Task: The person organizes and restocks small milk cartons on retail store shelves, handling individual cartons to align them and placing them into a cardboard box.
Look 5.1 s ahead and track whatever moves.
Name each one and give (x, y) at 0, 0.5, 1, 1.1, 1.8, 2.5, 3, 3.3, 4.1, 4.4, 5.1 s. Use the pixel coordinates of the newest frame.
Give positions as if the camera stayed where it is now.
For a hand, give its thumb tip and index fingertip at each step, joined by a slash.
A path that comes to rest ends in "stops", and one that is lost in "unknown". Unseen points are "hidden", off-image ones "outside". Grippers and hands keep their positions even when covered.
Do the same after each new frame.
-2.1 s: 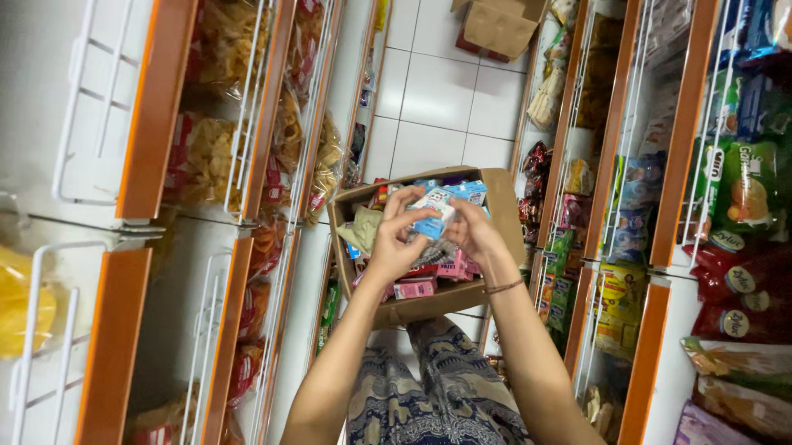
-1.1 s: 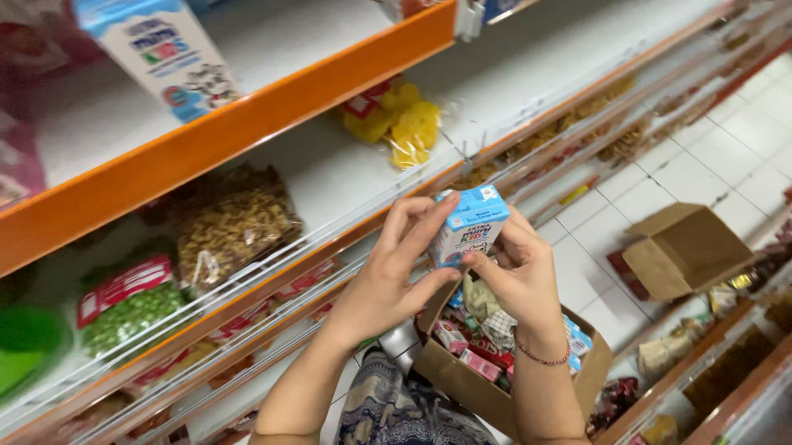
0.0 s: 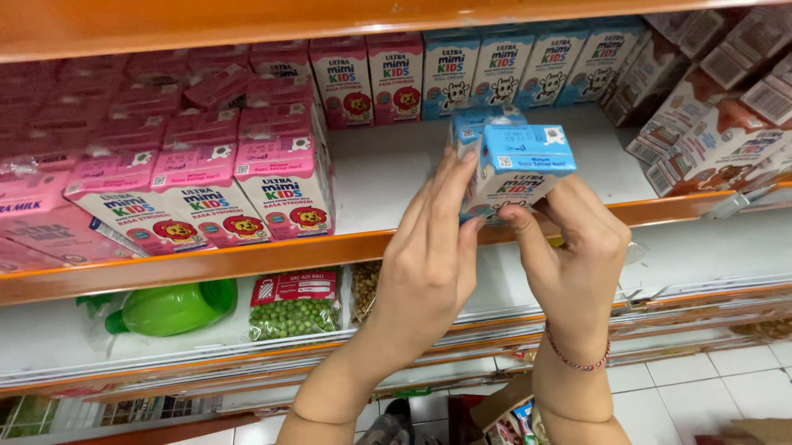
blue Ultra Mimi milk carton: (520, 171) (506, 165) (494, 170) (495, 168) (491, 167) hidden hidden hidden hidden hidden (475, 142)
blue Ultra Mimi milk carton: outside outside outside outside outside outside outside outside outside outside (618, 355)
left hand: (473, 222)/(465, 158) (471, 217)/(459, 161) (467, 214)/(454, 166) (469, 212)/(455, 168) (464, 209)/(453, 176) (644, 397)/(668, 380) outside outside outside outside (593, 398)/(585, 354)
right hand: (503, 202)/(523, 195) (497, 196)/(517, 183) (500, 199)/(528, 168) (500, 198)/(526, 166) (499, 199)/(518, 173) (673, 385)/(696, 373) outside outside outside outside (601, 387)/(614, 351)

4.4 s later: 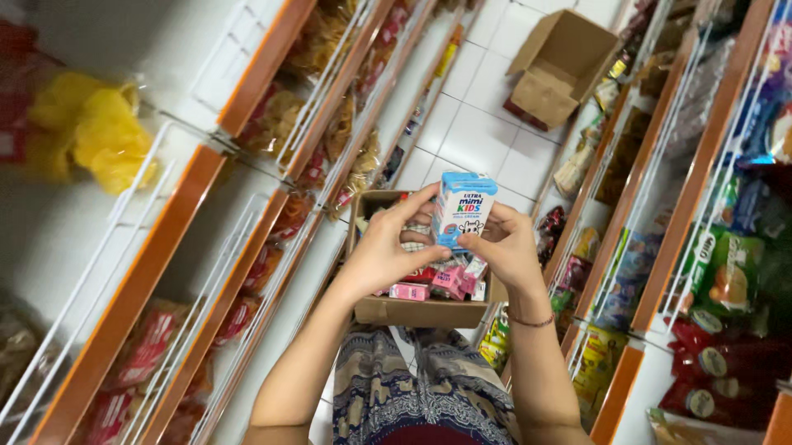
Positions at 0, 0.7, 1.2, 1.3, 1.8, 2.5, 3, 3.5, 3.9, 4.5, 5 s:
blue Ultra Mimi milk carton: (464, 211) (98, 355) outside outside outside outside outside outside outside hidden hidden
left hand: (446, 256)/(438, 183) outside unknown
right hand: (459, 240)/(460, 209) (128, 403)/(94, 352) outside outside outside unknown

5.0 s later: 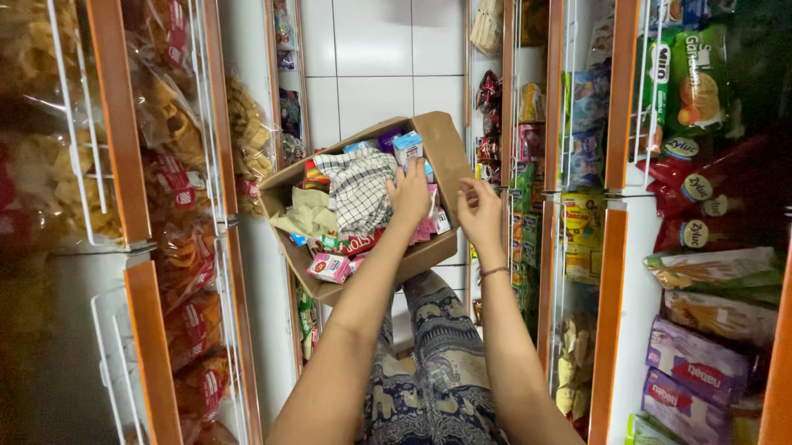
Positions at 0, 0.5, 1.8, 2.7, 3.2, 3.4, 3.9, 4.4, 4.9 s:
blue Ultra Mimi milk carton: (426, 171) (408, 198) hidden (329, 317) (337, 350) (347, 291) (335, 308) (376, 229) (376, 183)
pale green cloth: (307, 214) (307, 214) (275, 284) outside outside outside outside outside (256, 247)
left hand: (419, 184)/(419, 160) (394, 210)/(406, 183) (319, 278)/(275, 242) (213, 400)/(164, 333) (234, 397)/(224, 357) (325, 418)/(311, 394) (282, 342)/(292, 291) (312, 327)/(323, 291) (302, 225)/(297, 221)
right hand: (461, 189)/(459, 178) (403, 215)/(405, 177) (342, 236)/(324, 215) (318, 341)/(289, 284) (320, 335)/(311, 309) (355, 342)/(332, 313) (340, 286)/(321, 275) (364, 263)/(347, 242) (391, 176)/(348, 176)

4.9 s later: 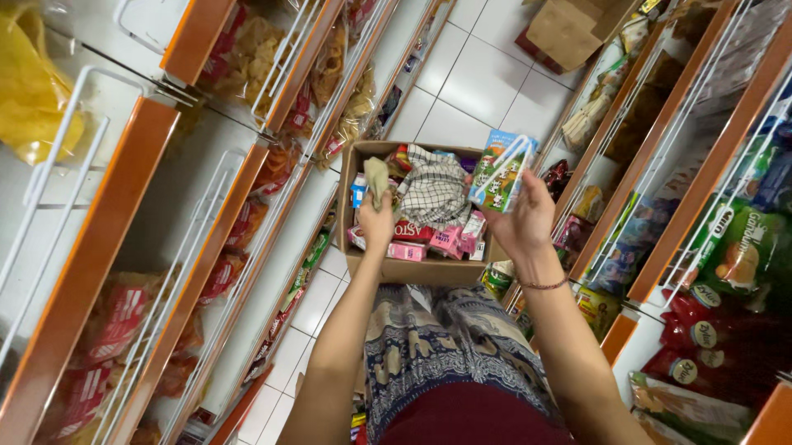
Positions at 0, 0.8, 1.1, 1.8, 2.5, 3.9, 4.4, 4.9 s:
blue Ultra Mimi milk carton: (502, 171) (499, 193) (503, 201) (499, 189) (494, 175) (519, 177) (466, 181) (186, 291)
pale green cloth: (376, 180) (386, 204) stops
white checkered cloth: (434, 190) (443, 173) (462, 172) (514, 215) (458, 231) (421, 183) (422, 206) (422, 206)
left hand: (389, 190)/(382, 187) (429, 203)/(428, 178) (435, 209)/(431, 173) (490, 263)/(491, 213) (468, 253)/(447, 197) (436, 212)/(419, 170) (444, 237)/(432, 192) outside
right hand: (529, 165)/(491, 155) (524, 183)/(496, 171) (523, 198)/(508, 162) (480, 224)/(487, 179) (513, 167)/(497, 134) (493, 180)/(541, 160) (477, 204)/(504, 145) (166, 395)/(180, 289)

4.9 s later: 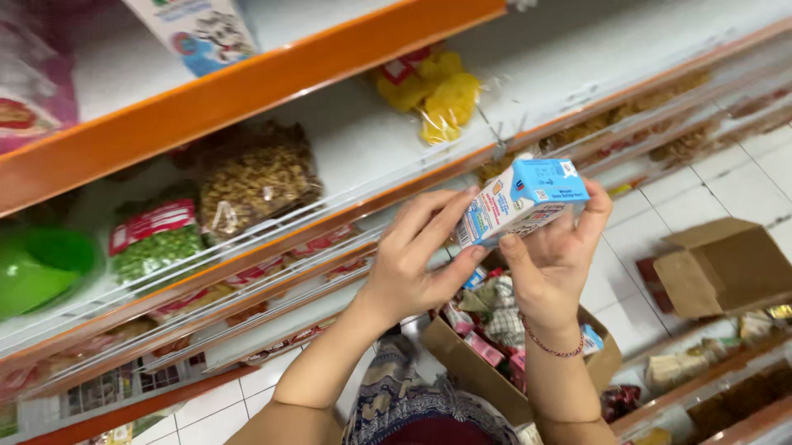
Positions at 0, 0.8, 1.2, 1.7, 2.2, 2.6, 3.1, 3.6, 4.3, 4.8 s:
blue Ultra Mimi milk carton: (198, 31) outside outside outside outside outside outside stops
blue Ultra Mimi milk carton: (520, 201) (327, 7) outside outside outside outside (216, 8) stops
left hand: (479, 247)/(470, 191) (163, 45)/outside (129, 36)/outside (144, 67)/outside (118, 51)/outside (126, 44)/outside (168, 52)/outside (489, 221)/(498, 206) (559, 293)/(566, 283) (567, 293)/(548, 278)
right hand: (500, 234)/(576, 184) (292, 64)/outside (238, 36)/outside (192, 37)/outside (175, 25)/outside (191, 39)/outside (262, 44)/outside (552, 199)/(574, 180) (584, 300)/(592, 293) (585, 311)/(592, 304)

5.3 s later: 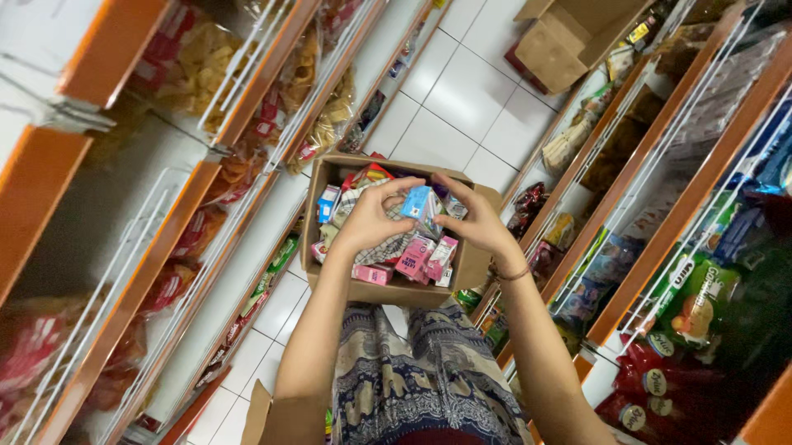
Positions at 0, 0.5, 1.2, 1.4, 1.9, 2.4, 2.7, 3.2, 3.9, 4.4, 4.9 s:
blue Ultra Mimi milk carton: (421, 208) (383, 254) outside hidden hidden hidden hidden hidden hidden hidden hidden
blue Ultra Mimi milk carton: (328, 204) (328, 204) (328, 204) (328, 204) (328, 204) (328, 204) (328, 204) (328, 204) (328, 204) (359, 188) (364, 195)
white checkered cloth: (359, 220) (359, 220) (359, 220) (359, 220) (359, 220) (359, 220) (359, 220) (359, 220) (359, 220) (401, 228) (398, 228)
left hand: (414, 225)/(423, 181) (350, 285)/(325, 234) unknown
right hand: (436, 220)/(437, 172) (389, 261)/(374, 232) outside unknown

